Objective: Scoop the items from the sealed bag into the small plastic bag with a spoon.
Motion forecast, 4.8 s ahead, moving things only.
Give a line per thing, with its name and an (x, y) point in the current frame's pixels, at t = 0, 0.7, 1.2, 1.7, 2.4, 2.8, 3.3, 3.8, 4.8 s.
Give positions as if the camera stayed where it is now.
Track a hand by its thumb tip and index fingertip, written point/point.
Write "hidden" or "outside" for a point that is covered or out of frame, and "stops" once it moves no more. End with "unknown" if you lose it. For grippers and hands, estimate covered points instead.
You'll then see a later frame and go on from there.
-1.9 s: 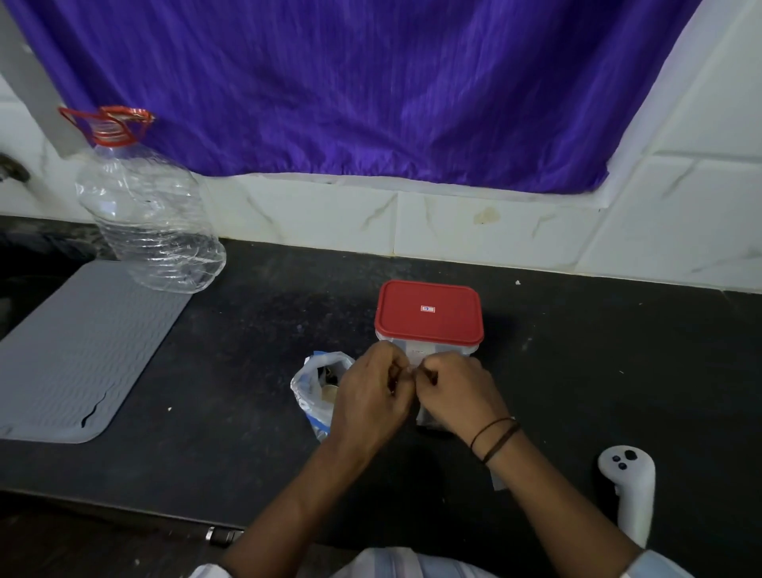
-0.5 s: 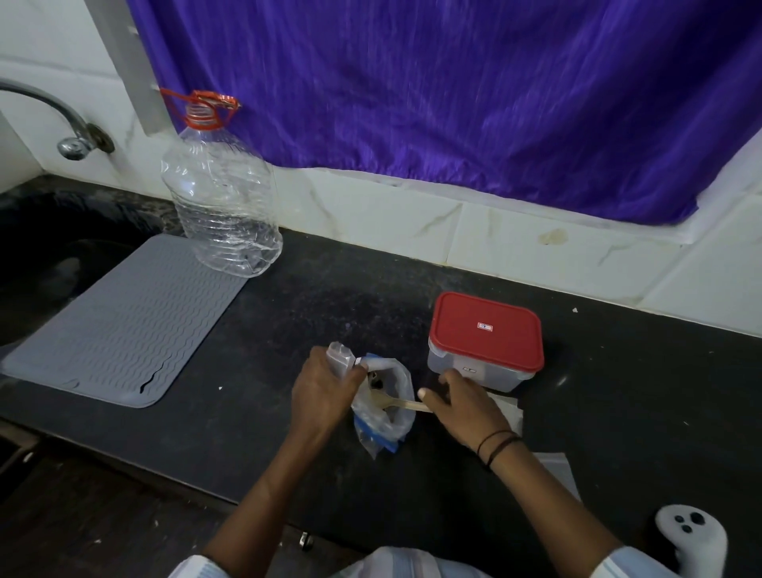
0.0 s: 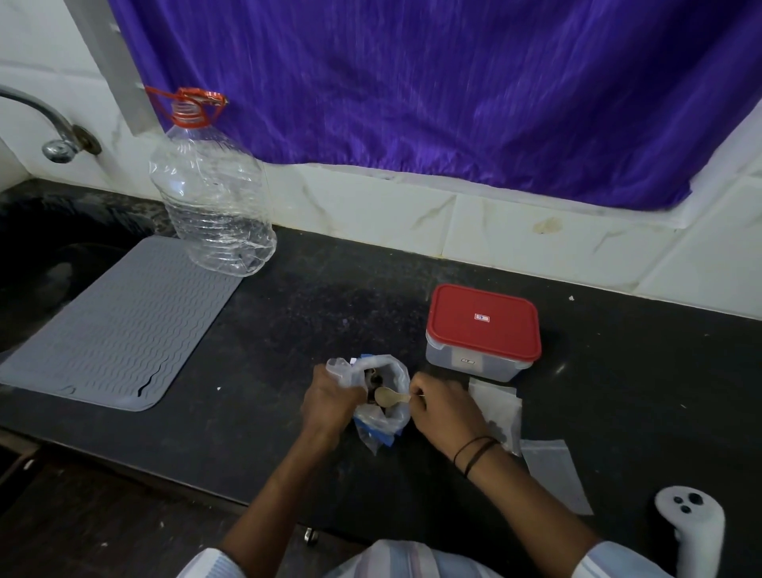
small clear zip bag: (339, 371) (349, 374) (333, 378) (343, 370) (336, 366) (356, 374) (337, 365) (313, 358) (328, 346)
small wooden spoon: (394, 397) (399, 408) (400, 411) (405, 413) (416, 371) (383, 366) (356, 362) (376, 375) (372, 369)
blue and white plastic pouch: (380, 399) (392, 400) (389, 401) (399, 397) (378, 393) (378, 393) (378, 393) (378, 393) (371, 373)
left hand: (364, 390)/(338, 369) (377, 397)/(362, 366) (363, 393)/(344, 367) (375, 390)/(359, 366) (363, 368)/(337, 355) (377, 371)/(361, 364) (363, 366)/(337, 352) (341, 365)/(313, 356) (357, 355)/(333, 348)
right hand: (412, 394)/(415, 401) (409, 405)/(405, 413) (424, 408)/(412, 418) (418, 407)/(413, 422) (447, 370)/(434, 382) (412, 355)/(400, 367) (383, 370)/(375, 363) (388, 373)/(390, 379) (382, 373)/(385, 383)

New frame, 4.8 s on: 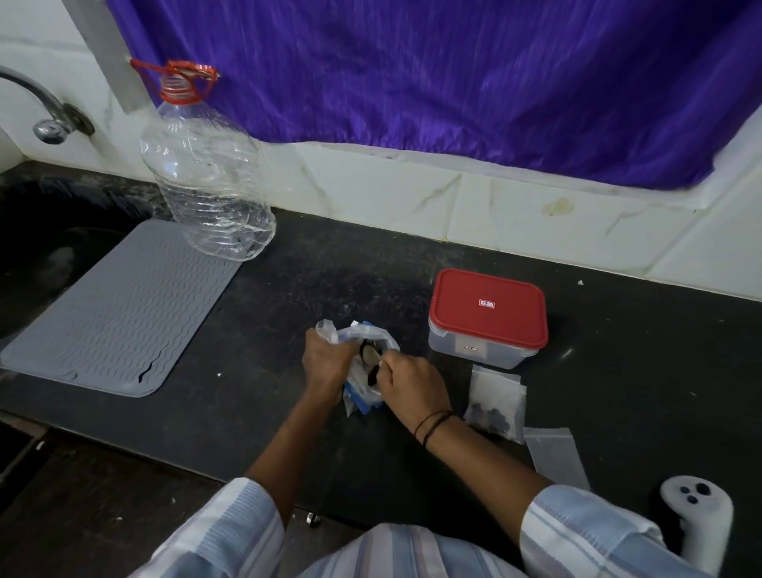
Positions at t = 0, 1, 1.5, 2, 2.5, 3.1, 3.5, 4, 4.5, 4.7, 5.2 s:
small clear zip bag: (327, 333) (328, 336) (333, 338) (336, 340) (345, 345) (348, 344) (332, 336) (353, 333) (346, 344) (356, 339) (352, 354)
small wooden spoon: (373, 356) (386, 358) (397, 363) (408, 360) (375, 348) (355, 346) (400, 361) (390, 367) (381, 374) (383, 375) (396, 373)
blue and white plastic pouch: (368, 365) (377, 365) (383, 368) (385, 376) (383, 397) (383, 397) (383, 397) (391, 374) (389, 382) stops
left hand: (357, 342)/(333, 334) (354, 349)/(334, 329) (364, 349)/(339, 335) (364, 348)/(339, 333) (369, 352)/(351, 344) (374, 345)/(353, 344) (364, 345)/(331, 337) (378, 357)/(363, 348) (375, 365)/(347, 342) (363, 357)/(354, 344) (373, 374)/(351, 358)
right hand: (382, 361)/(386, 371) (404, 361)/(395, 370) (419, 369)/(408, 373) (437, 367)/(425, 372) (402, 344)/(391, 354) (376, 355)/(371, 365) (418, 349)/(413, 355) (378, 391)/(373, 373) (384, 387)/(386, 380) (393, 387)/(394, 373) (400, 380)/(405, 371)

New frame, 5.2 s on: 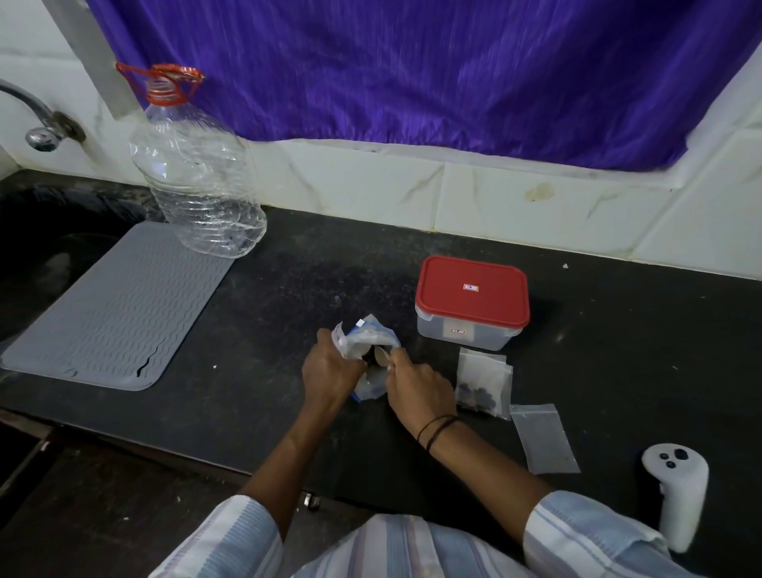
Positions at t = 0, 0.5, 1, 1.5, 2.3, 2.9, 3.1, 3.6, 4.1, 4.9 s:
small clear zip bag: (342, 341) (360, 333) (354, 338) (370, 336) (358, 336) (352, 334) (359, 334) (358, 339) (332, 338) (304, 329)
small wooden spoon: (383, 356) (380, 353) (390, 357) (388, 360) (400, 369) (410, 344) (398, 333) (379, 336) (357, 332) (393, 368)
blue and white plastic pouch: (371, 355) (382, 353) (379, 359) (385, 358) (386, 360) stops
left hand: (362, 359)/(341, 344) (358, 347)/(343, 344) (367, 350)/(361, 349) (372, 361)/(369, 346) (384, 350)/(354, 333) (370, 338)/(350, 325) (377, 335)/(355, 324) (380, 339)/(363, 329) (376, 336)/(354, 326) (347, 326)/(344, 301)
right hand: (387, 362)/(392, 354) (390, 371)/(388, 342) (399, 362)/(402, 360) (396, 363)/(398, 362) (422, 370)/(412, 375) (442, 348)/(427, 352) (433, 334)/(419, 339) (393, 332)/(389, 337) (387, 348)/(370, 341) (401, 344)/(402, 331)

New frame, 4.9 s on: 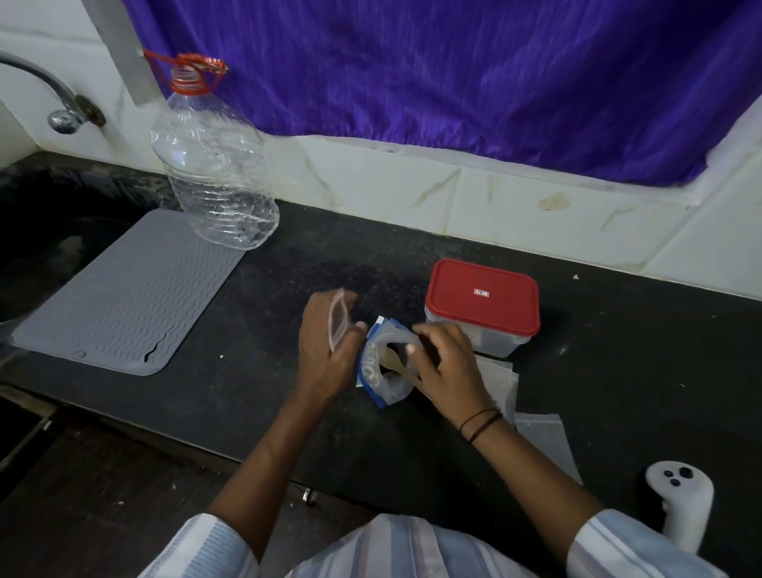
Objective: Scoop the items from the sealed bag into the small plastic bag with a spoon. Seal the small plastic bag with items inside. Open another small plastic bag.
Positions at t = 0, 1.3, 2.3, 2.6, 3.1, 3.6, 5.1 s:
small clear zip bag: (338, 321) (511, 382) (506, 392) stops
small clear zip bag: (548, 442) (548, 442) (548, 442) (563, 444) (597, 407) (526, 352) (447, 353)
small wooden spoon: (400, 368) (421, 371) stops
left hand: (359, 323)/(357, 298) (484, 343)/(482, 366) (476, 351)/(467, 353) (531, 387)/(527, 389) (534, 385)/(540, 394) (479, 364)/(485, 363) (430, 347)/(424, 354)
right hand: (410, 345)/(411, 331) (507, 357)/(501, 369) (539, 380)/(545, 389) (557, 432)/(561, 426) (568, 397)/(567, 399) (486, 353)/(485, 357) (436, 346)/(428, 357)

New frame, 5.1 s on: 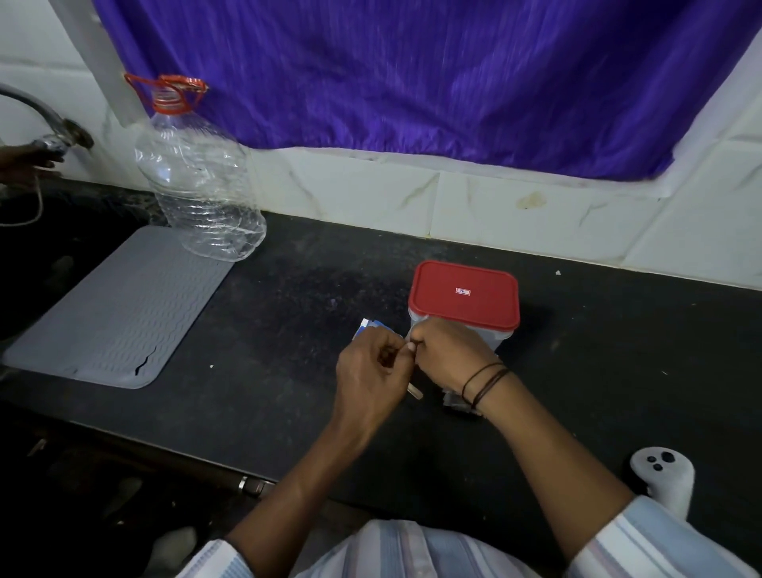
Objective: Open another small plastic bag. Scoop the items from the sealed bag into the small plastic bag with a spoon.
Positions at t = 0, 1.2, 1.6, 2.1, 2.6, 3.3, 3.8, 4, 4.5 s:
small clear zip bag: (410, 343) (320, 330) (350, 339) (351, 332) (373, 330) (418, 357) (422, 375) (427, 375) (405, 367)
small wooden spoon: (413, 390) (413, 390) (390, 373) (396, 362) (398, 370) (437, 403) (442, 416) (438, 418) (427, 411)
blue and white plastic pouch: (370, 330) (370, 330) (383, 363) (381, 367) (387, 367) (429, 400) (434, 414) (433, 412) (418, 404)
left hand: (409, 344)/(404, 351) (348, 330)/(327, 334) (384, 355)/(347, 342) (371, 353)/(361, 340) (382, 342)/(367, 338) (424, 375)/(405, 360) (426, 394)/(399, 373) (417, 388)/(400, 369) (392, 380)/(381, 360)
right hand: (416, 344)/(409, 355) (397, 367)/(419, 359) (398, 380)/(403, 384) (410, 367)/(410, 364) (410, 377)/(411, 383) (449, 406)/(453, 417) (446, 411)/(447, 423) (439, 414)/(437, 422) (440, 413)/(427, 416)

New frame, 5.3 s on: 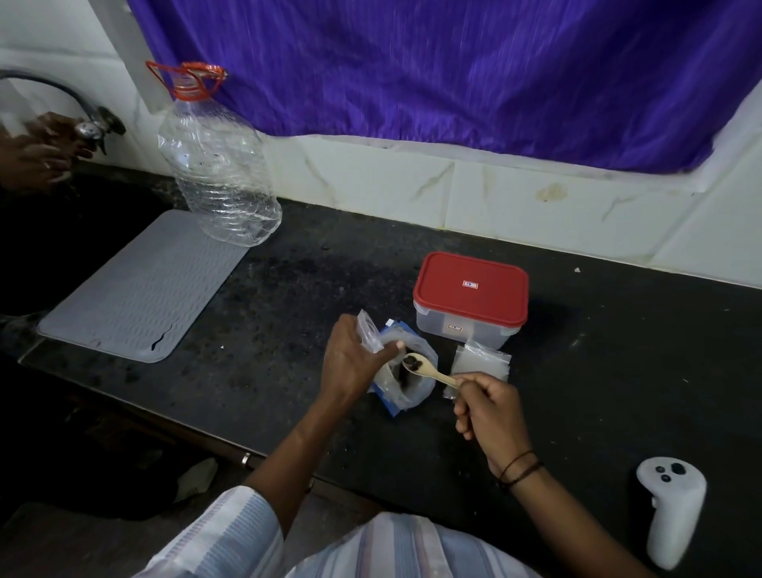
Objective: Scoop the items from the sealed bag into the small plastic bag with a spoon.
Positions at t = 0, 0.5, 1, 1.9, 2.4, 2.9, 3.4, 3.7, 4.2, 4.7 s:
small clear zip bag: (369, 333) (381, 333) (383, 329) (386, 351) (374, 340) (370, 343) (350, 342) (357, 343) (370, 345) (367, 341)
small wooden spoon: (433, 373) (416, 337) (387, 330) (417, 370) (409, 382) (413, 385) (427, 375) (422, 356) (404, 348) (374, 339)
blue and white plastic pouch: (404, 369) (404, 369) (404, 369) (404, 375) (393, 371) (392, 370) (378, 373) stops
left hand: (401, 342)/(369, 332) (396, 343)/(378, 328) (401, 336)/(382, 328) (405, 369)/(374, 353) (390, 353)/(370, 340) (386, 353)/(366, 342) (385, 351)/(350, 341) (373, 348)/(356, 339) (388, 356)/(371, 343) (387, 348)/(370, 333)
right hand: (463, 385)/(446, 385) (452, 341)/(436, 345) (417, 350)/(402, 337) (430, 373)/(430, 379) (427, 386)/(421, 390) (436, 390)/(422, 392) (456, 387)/(441, 387) (455, 366)/(440, 368) (439, 351)/(423, 353) (389, 344)/(382, 339)

